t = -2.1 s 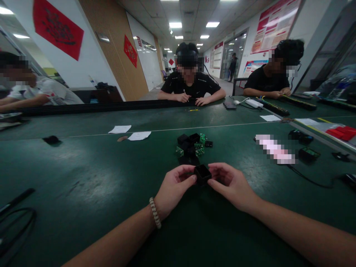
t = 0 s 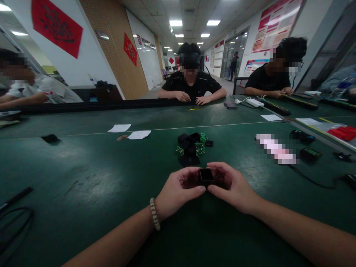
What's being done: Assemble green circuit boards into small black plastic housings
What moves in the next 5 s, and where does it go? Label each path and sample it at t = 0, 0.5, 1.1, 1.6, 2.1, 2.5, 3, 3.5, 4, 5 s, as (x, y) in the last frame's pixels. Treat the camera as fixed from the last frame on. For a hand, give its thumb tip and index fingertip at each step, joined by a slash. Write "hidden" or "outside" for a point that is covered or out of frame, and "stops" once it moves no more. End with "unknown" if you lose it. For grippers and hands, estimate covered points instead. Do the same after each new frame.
small black plastic housing: (206, 177) (206, 178) (205, 178) (205, 184) (206, 183) (205, 184) stops
left hand: (206, 190)/(205, 172) (206, 192)/(205, 172) (206, 192)/(204, 171) (209, 202)/(203, 178) (209, 201)/(204, 178) (209, 202)/(203, 178) (209, 200)/(203, 179) (209, 199)/(203, 179) (208, 199)/(203, 179) (207, 203)/(203, 179)
right hand: (209, 190)/(207, 168) (208, 192)/(206, 169) (209, 192)/(207, 171) (210, 199)/(204, 175) (210, 198)/(203, 174) (210, 198)/(203, 173) (211, 198)/(204, 171) (210, 198)/(205, 171) (211, 199)/(207, 169) (210, 200)/(205, 173)

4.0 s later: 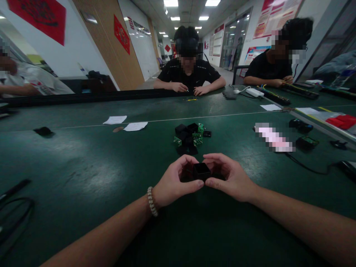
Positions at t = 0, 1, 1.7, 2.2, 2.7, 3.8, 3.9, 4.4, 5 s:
small black plastic housing: (201, 172) (201, 174) (200, 166) stops
left hand: (204, 185)/(200, 167) (204, 190)/(200, 167) (197, 173)/(195, 156) (196, 165)/(195, 157) (195, 160)/(195, 160) (200, 173)/(195, 159) (198, 170)/(193, 157) (202, 175)/(197, 158) (200, 174)/(197, 157)
right hand: (207, 185)/(203, 158) (207, 187)/(202, 162) (211, 171)/(210, 167) (208, 169)/(210, 158) (209, 168)/(204, 157) (209, 173)/(203, 157) (208, 173)/(203, 155) (206, 175)/(205, 159) (206, 176)/(204, 155)

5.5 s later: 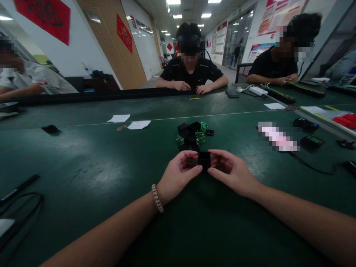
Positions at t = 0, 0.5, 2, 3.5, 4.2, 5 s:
small black plastic housing: (204, 160) (204, 163) (204, 164) (206, 171) (206, 165) (204, 162)
left hand: (202, 168)/(198, 155) (199, 166)/(199, 160) (199, 159)/(197, 165) (208, 179)/(201, 162) (205, 177)/(203, 159) (202, 174)/(200, 157)
right hand: (209, 173)/(207, 153) (211, 170)/(211, 158) (210, 166)/(207, 161) (208, 185)/(205, 165) (209, 177)/(207, 160) (212, 172)/(208, 154)

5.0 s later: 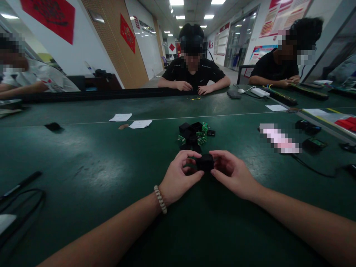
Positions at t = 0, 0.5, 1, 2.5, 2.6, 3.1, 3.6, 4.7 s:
left hand: (203, 174)/(201, 157) (201, 167)/(199, 154) (200, 170)/(199, 157) (203, 173)/(200, 154) (203, 172)/(200, 153) (206, 173)/(202, 154) (205, 172)/(202, 156) (205, 175)/(204, 156)

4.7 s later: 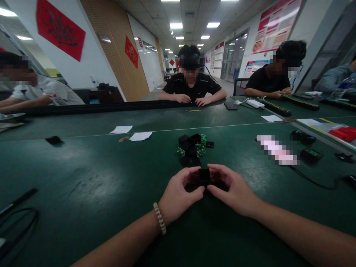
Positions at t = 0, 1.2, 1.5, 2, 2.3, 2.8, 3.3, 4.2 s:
right hand: (210, 189)/(206, 168) (209, 188)/(205, 168) (209, 187)/(205, 168) (209, 186)/(205, 168) (209, 187)/(205, 170) (210, 191)/(207, 170) (210, 192)/(207, 177) (211, 187)/(206, 179)

